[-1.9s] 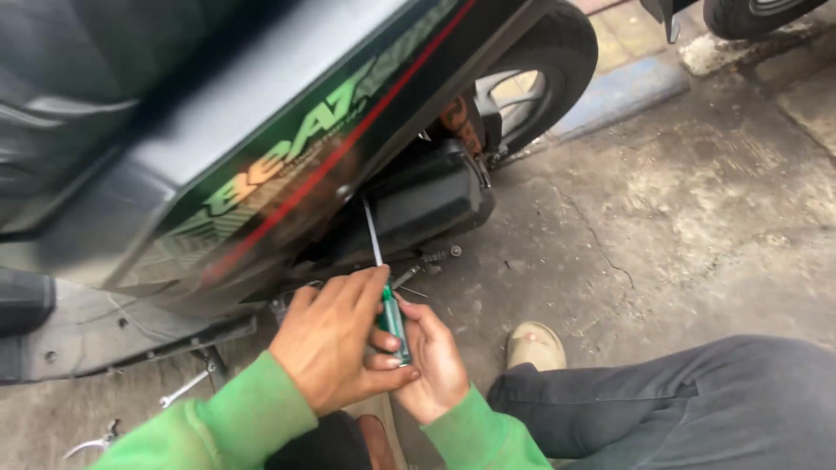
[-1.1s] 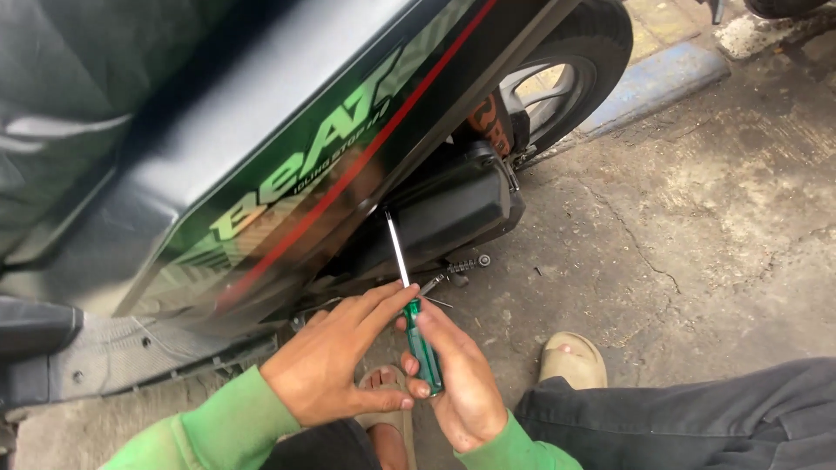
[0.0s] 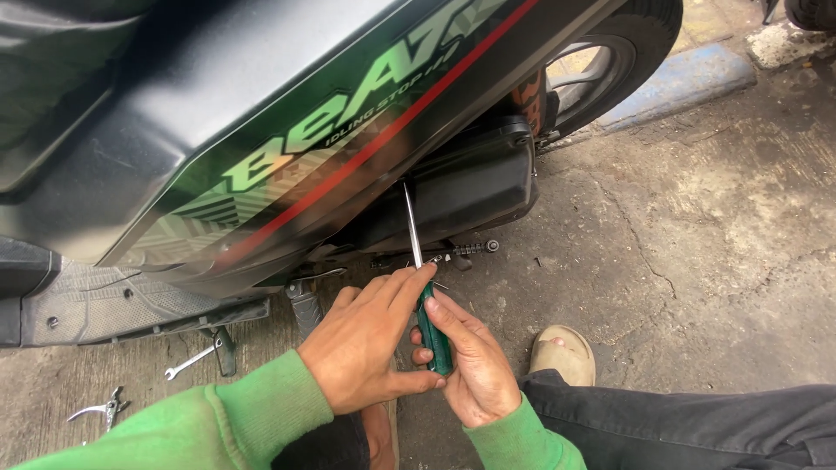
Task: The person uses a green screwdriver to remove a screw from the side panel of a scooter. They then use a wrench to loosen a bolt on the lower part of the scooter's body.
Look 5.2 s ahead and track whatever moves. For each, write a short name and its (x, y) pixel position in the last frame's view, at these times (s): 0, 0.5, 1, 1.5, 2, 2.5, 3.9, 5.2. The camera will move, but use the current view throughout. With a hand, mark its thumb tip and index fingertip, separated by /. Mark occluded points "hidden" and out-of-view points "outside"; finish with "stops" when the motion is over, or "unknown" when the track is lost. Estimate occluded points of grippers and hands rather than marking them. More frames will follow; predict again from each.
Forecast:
right hand: (429, 299)/(410, 280) (452, 299)/(442, 299) (447, 296)/(440, 294) (442, 293)/(412, 300) (452, 293)/(417, 304) (445, 296)/(416, 317) (449, 298)/(428, 322) (456, 295)/(423, 308)

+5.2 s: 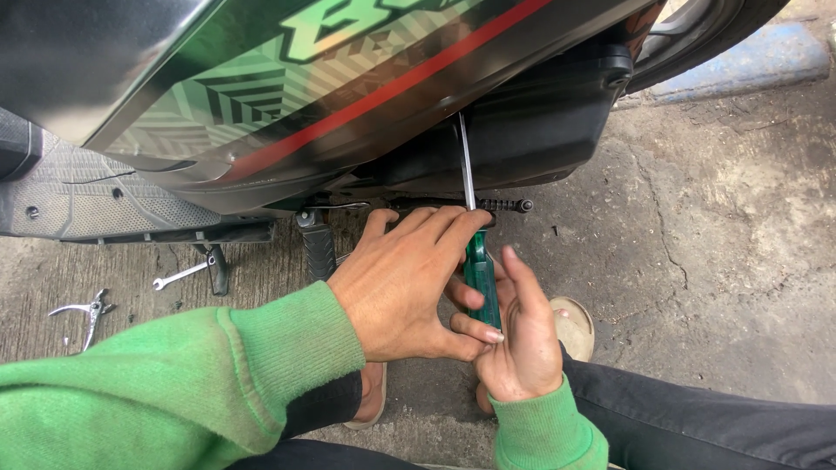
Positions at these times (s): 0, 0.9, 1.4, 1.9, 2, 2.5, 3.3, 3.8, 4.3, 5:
right hand: (503, 250)/(464, 259) (490, 250)/(467, 273) (499, 249)/(465, 266) (505, 249)/(466, 255) (503, 250)/(466, 257) (501, 250)/(468, 263) (495, 254)/(479, 292) (499, 250)/(477, 290) (481, 257)/(454, 253) (494, 253)/(456, 251)

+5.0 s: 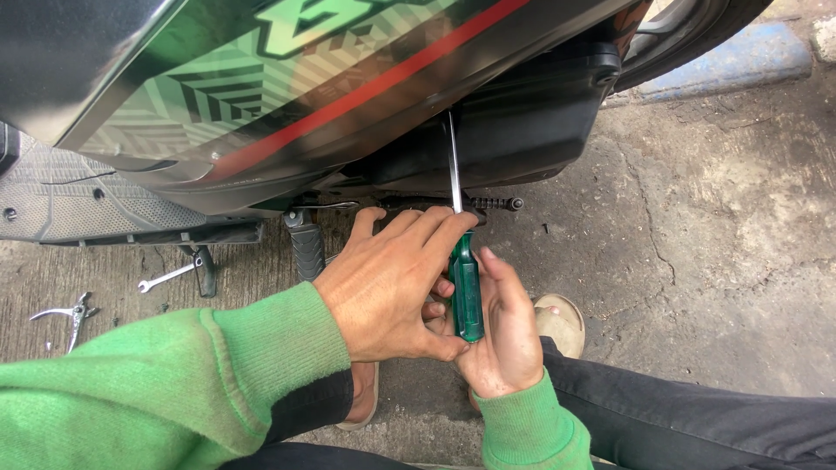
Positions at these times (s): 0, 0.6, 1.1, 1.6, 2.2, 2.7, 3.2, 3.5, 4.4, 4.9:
left hand: (464, 351)/(471, 223) (464, 360)/(467, 227) (460, 358)/(469, 227) (451, 358)/(465, 226) (463, 354)/(473, 225) (466, 357)/(474, 225) (462, 358)/(471, 220) (463, 356)/(467, 222) (450, 337)/(469, 226) (465, 356)/(467, 220)
right hand: (482, 251)/(444, 250) (476, 251)/(444, 265) (474, 250)/(436, 269) (479, 250)/(436, 257) (485, 247)/(445, 258) (467, 257)/(450, 280) (470, 255)/(448, 266) (486, 250)/(450, 282) (470, 256)/(446, 250) (467, 252)/(445, 251)

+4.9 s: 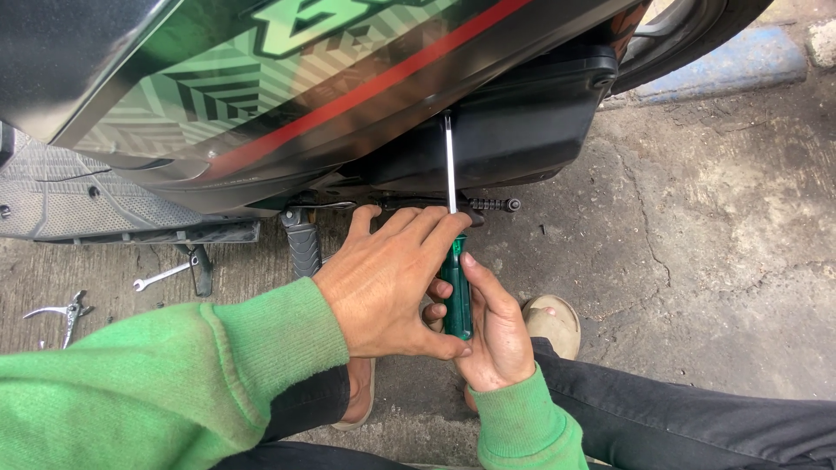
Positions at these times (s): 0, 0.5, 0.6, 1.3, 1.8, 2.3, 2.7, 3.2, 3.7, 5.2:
green-handled screwdriver: (456, 240) (454, 239) (452, 238) (456, 233) (449, 224) (443, 234) (445, 234) (459, 231) (454, 231) (448, 233)
left hand: (464, 357)/(466, 221) (481, 352)/(465, 214) (485, 347)/(464, 212) (450, 232)/(468, 203) (456, 233)/(468, 187) (462, 249)/(463, 209) (462, 252)/(465, 212) (465, 251)/(470, 201) (465, 248)/(470, 190) (463, 250)/(463, 190)
right hand: (466, 254)/(444, 252) (464, 255)/(446, 245) (460, 258)/(449, 236) (471, 250)/(450, 268) (464, 255)/(445, 262) (463, 257)/(444, 259) (454, 265)/(452, 252) (476, 257)/(483, 243) (472, 253)/(437, 243) (458, 264)/(459, 236)

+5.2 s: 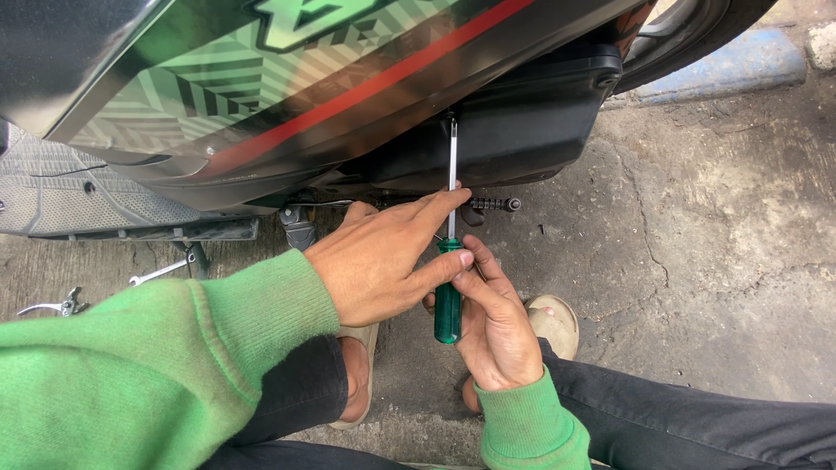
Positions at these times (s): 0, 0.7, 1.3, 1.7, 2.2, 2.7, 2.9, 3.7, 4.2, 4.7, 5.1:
left hand: (467, 254)/(467, 193) (468, 253)/(468, 193) (464, 250)/(466, 190) (463, 247)/(467, 186) (470, 250)/(476, 189) (464, 246)/(471, 183) (465, 247)/(472, 181) (463, 243)/(466, 174) (464, 245)/(469, 172) (467, 243)/(475, 176) (469, 244)/(479, 181)
right hand: (461, 268)/(461, 239) (474, 259)/(462, 238) (472, 257)/(460, 236) (465, 267)/(479, 237) (484, 256)/(444, 249) (481, 248)/(454, 247) (479, 250)/(437, 239) (467, 262)/(455, 237) (469, 261)/(464, 236) (491, 258)/(469, 234) (483, 256)/(484, 240)

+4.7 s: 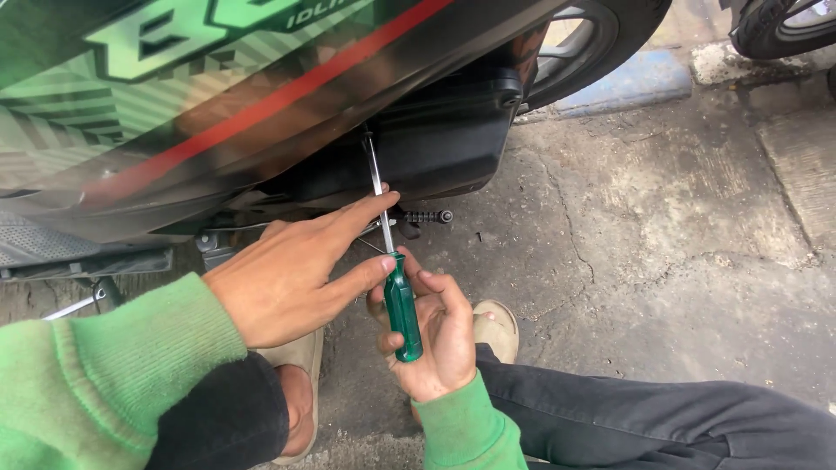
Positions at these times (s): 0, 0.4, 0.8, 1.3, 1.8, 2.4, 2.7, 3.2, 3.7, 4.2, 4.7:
green-handled screwdriver: (391, 252) (392, 250) (392, 250) (389, 253) (397, 250) (402, 249) (406, 249) (407, 249) (413, 246) (403, 243) (404, 249)
left hand: (388, 262)/(396, 194) (390, 263)/(400, 198) (388, 264)/(395, 199) (390, 264)/(393, 192) (395, 258)/(398, 188) (391, 253)/(396, 179) (386, 251)/(393, 177) (401, 250)/(410, 189) (409, 253)/(419, 191) (371, 320)/(384, 263) (339, 350)/(357, 307)
right hand: (421, 272)/(399, 250) (413, 271)/(414, 255) (417, 269)/(406, 259) (406, 273)/(395, 253) (419, 266)/(404, 247) (435, 272)/(416, 251) (436, 272)/(426, 248) (432, 270)/(414, 279) (439, 264)/(419, 245) (436, 261)/(408, 247) (426, 272)/(416, 249)

